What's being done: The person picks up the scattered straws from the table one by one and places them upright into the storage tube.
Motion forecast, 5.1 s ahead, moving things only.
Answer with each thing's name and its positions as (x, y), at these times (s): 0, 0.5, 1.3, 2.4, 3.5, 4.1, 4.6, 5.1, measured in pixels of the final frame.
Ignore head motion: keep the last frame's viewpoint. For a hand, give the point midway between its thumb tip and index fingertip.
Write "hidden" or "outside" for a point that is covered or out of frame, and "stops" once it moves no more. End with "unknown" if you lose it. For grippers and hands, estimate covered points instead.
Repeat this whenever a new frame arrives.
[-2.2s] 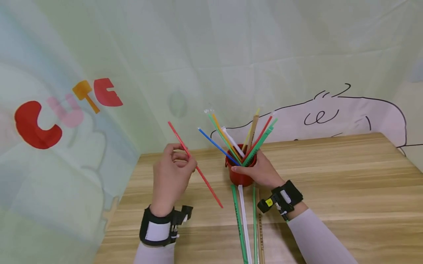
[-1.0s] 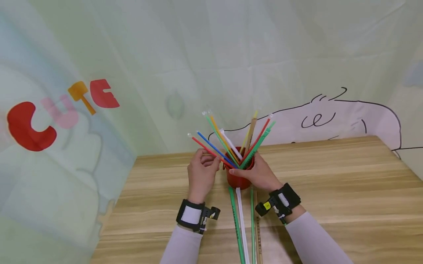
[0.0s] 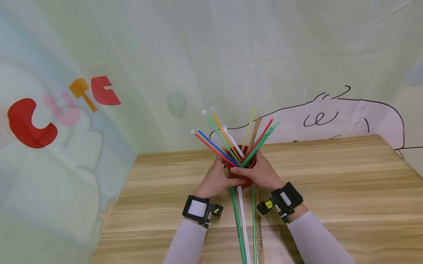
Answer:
brown paper-wrapped straw: (260, 230) (260, 230) (260, 230) (260, 230) (266, 229) (271, 185) (276, 131) (259, 148)
right hand: (227, 158) (226, 159) (228, 159) (251, 181) (253, 193) (271, 154) (285, 119) (263, 141)

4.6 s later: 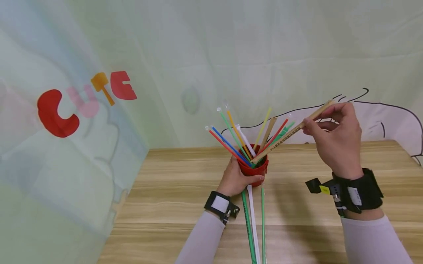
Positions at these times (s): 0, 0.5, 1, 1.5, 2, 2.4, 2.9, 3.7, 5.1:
brown paper-wrapped straw: (292, 131) (273, 148) (269, 149) stops
left hand: (247, 161) (246, 161) (245, 159) (246, 160) (246, 160) (246, 159) (245, 159) (247, 159) (235, 205)
right hand: (302, 119) (277, 140) (269, 147) (265, 146) (258, 152) (246, 157) (238, 159) stops

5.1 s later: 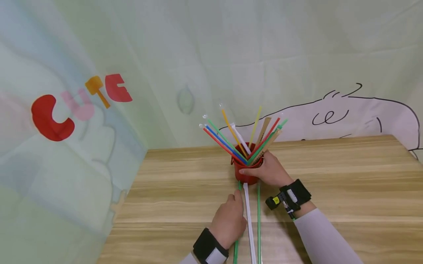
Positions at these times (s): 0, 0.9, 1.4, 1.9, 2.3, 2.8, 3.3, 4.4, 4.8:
green-wrapped straw with print: (237, 223) (216, 175) (204, 136) (218, 139) (223, 147) (229, 150) stops
left hand: (232, 204) (204, 159) (200, 134) (211, 137) (219, 149) (226, 152) (221, 152) (244, 158) (244, 159)

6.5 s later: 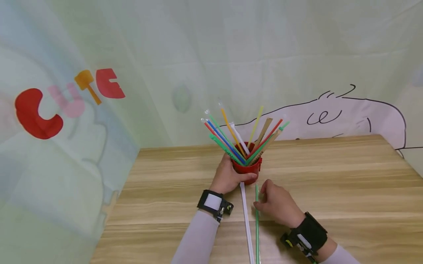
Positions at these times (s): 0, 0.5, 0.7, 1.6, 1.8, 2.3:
thin green straw in clear wrapper: (257, 225) (263, 225) (265, 226) (284, 194) (290, 171) (307, 123)
right hand: (249, 199) (250, 206) (251, 206) (282, 161) (290, 146) (310, 113)

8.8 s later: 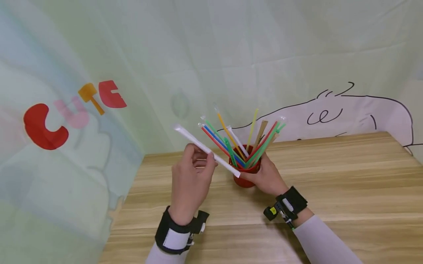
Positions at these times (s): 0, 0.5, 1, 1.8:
white paper-wrapped straw: (208, 151) (221, 149) (223, 154) (229, 150)
left hand: (205, 154) (217, 147) (218, 154) (221, 157)

